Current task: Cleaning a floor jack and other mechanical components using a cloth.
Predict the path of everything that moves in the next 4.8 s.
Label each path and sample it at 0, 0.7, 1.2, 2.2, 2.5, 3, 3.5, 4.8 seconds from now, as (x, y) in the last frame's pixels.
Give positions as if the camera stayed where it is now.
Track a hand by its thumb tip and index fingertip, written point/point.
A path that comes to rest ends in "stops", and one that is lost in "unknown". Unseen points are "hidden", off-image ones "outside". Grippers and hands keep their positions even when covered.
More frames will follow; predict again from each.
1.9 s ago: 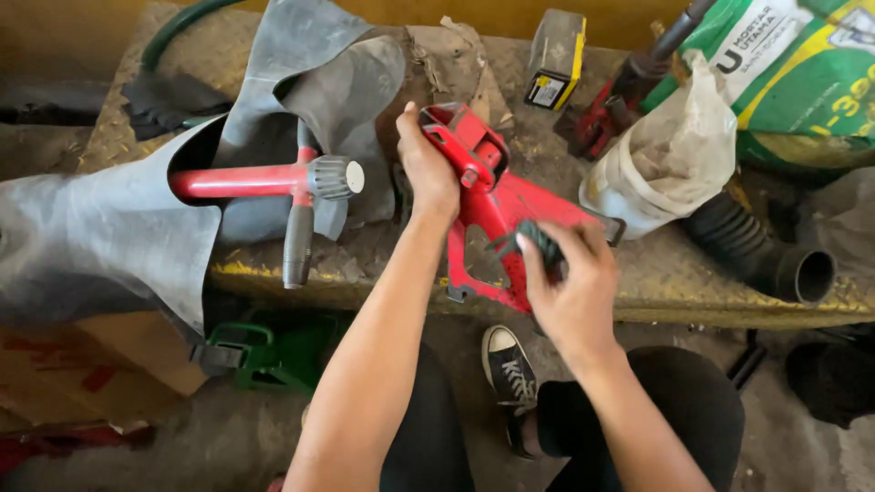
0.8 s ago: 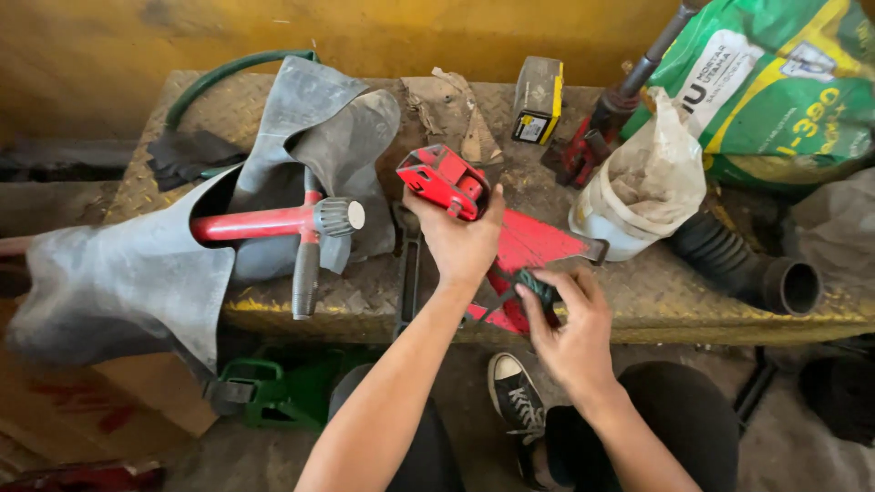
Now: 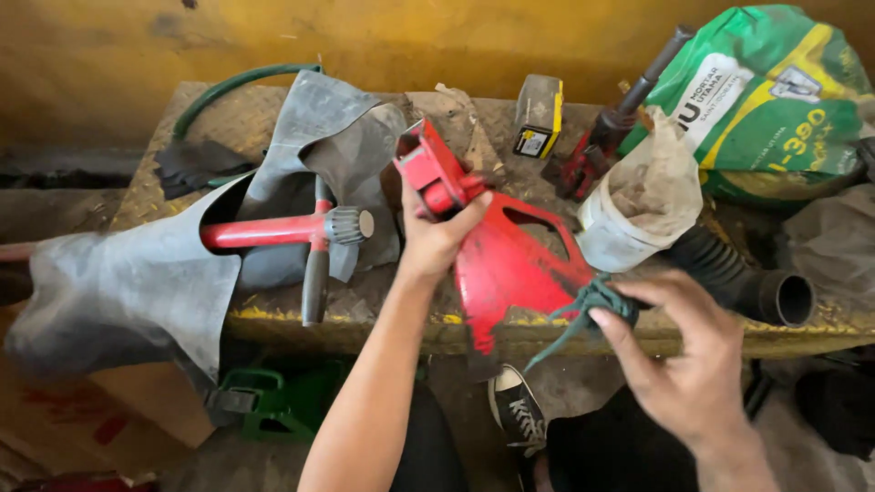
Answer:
red metal jack stand: (489, 246) (481, 260) (495, 251) (499, 249) (499, 247) (513, 234) (504, 243) (510, 235)
dark green cloth: (599, 305) (518, 272) (564, 219) (553, 221) (560, 214) (507, 245) (538, 226) (509, 276)
left hand: (483, 198)/(446, 165) (470, 209)/(481, 178) (467, 202)/(482, 175) (457, 181)/(479, 166) (472, 182)/(479, 176) (480, 175)/(487, 182) (528, 202)/(466, 139) (525, 189)/(476, 143)
right hand: (601, 310)/(621, 285) (510, 273)/(508, 247) (560, 215)/(567, 207) (554, 217)/(547, 216) (560, 213)/(565, 209) (509, 252)/(512, 235) (530, 226)/(541, 213) (516, 283)/(511, 267)

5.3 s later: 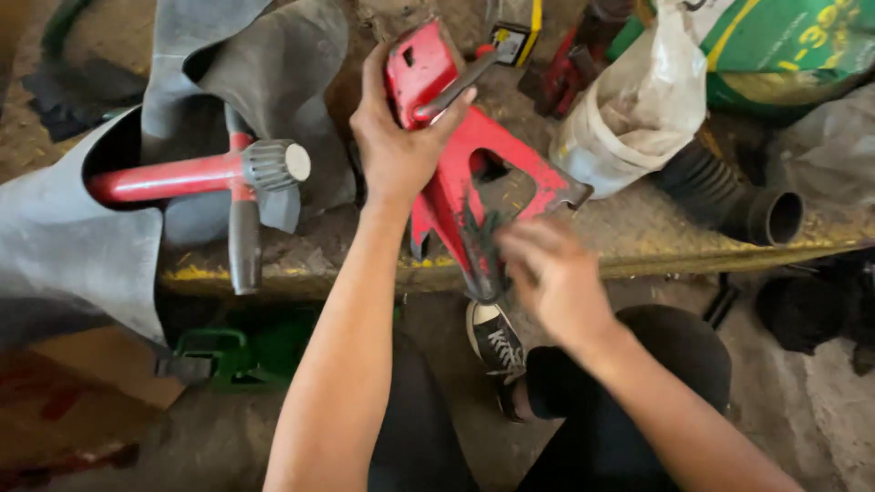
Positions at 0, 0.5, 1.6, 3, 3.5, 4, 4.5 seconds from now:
red metal jack stand: (454, 153) (448, 145) (444, 159) (465, 188) (476, 194) (483, 190) (475, 189)
dark green cloth: (489, 238) (473, 273) (467, 130) (437, 101) (484, 116) (515, 106) (528, 145)
left hand: (469, 95)/(399, 41) (462, 91)/(383, 38) (462, 89)/(373, 32) (475, 139)/(408, 73) (486, 156)/(412, 63) (494, 154)/(425, 57) (506, 132)/(408, 70)
right hand: (507, 274)/(494, 249) (504, 291)/(487, 270) (467, 132)/(468, 105) (445, 128)/(440, 105) (491, 131)/(492, 107) (519, 113)/(528, 96) (518, 151)/(519, 135)

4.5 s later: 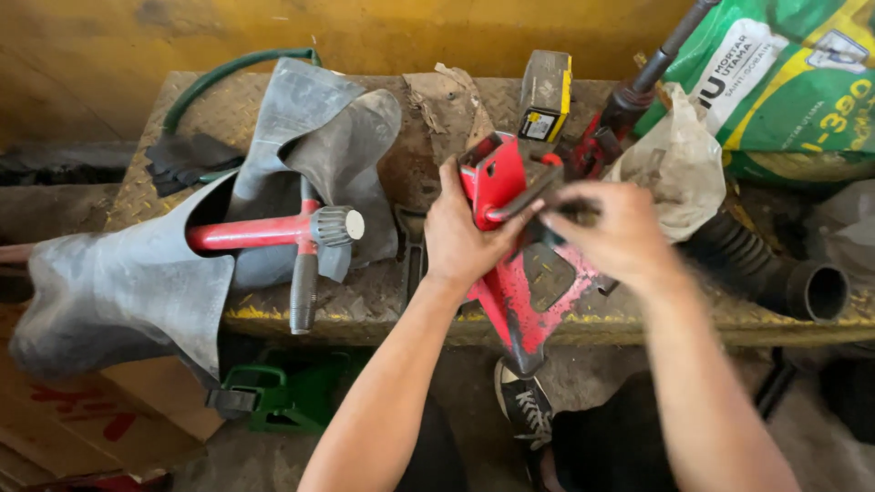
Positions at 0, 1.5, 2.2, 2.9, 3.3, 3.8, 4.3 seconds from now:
dark green cloth: (558, 219) (544, 166) (549, 189) (568, 193) (544, 211) (562, 169) (562, 173)
left hand: (537, 208)/(453, 156) (540, 201)/(475, 173) (542, 209)/(476, 178) (534, 202)/(471, 166) (535, 203)/(472, 168) (551, 212)/(479, 173) (540, 199)/(470, 167)
right hand: (548, 224)/(549, 210) (571, 146)/(559, 148) (546, 171)/(548, 159) (580, 182)/(580, 172) (550, 193)/(545, 199) (581, 167)/(567, 154) (556, 192)/(558, 169)

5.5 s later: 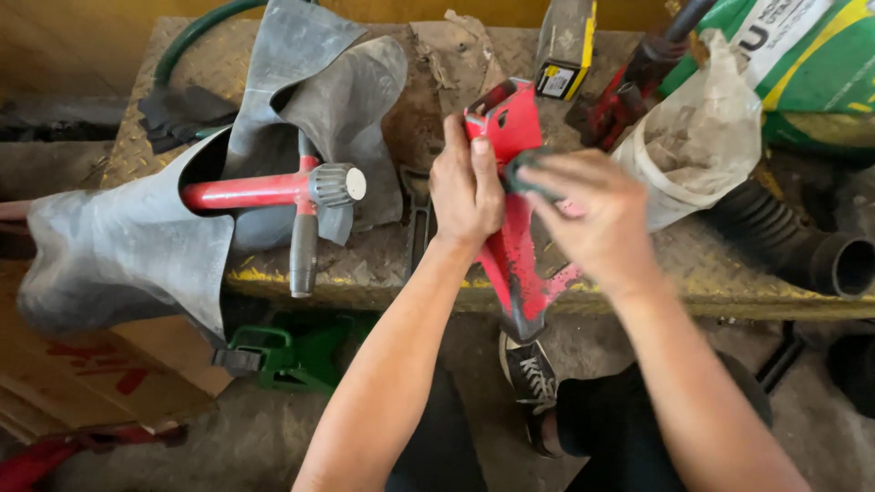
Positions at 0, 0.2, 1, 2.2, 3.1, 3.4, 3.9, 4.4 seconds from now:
red metal jack stand: (517, 213) (519, 215) (524, 211) (537, 226) (516, 201) (520, 207) (525, 211) (517, 203)
dark green cloth: (528, 174) (545, 147) (570, 142) (552, 120) (569, 150) (554, 167) hidden hidden
left hand: (479, 137)/(470, 116) (485, 153)/(480, 127) (539, 159)/(485, 129) (530, 169)/(493, 145) (546, 161)/(469, 125) (546, 159)/(471, 131) (551, 168)/(481, 138) (544, 162)/(485, 126)
right hand: (526, 193)/(525, 166) (524, 159)/(544, 121) (556, 135)/(548, 132) (577, 112)/(552, 118) (557, 136)/(551, 125) (556, 150)/(532, 132) (549, 159)/(527, 153) (555, 166)/(538, 164)

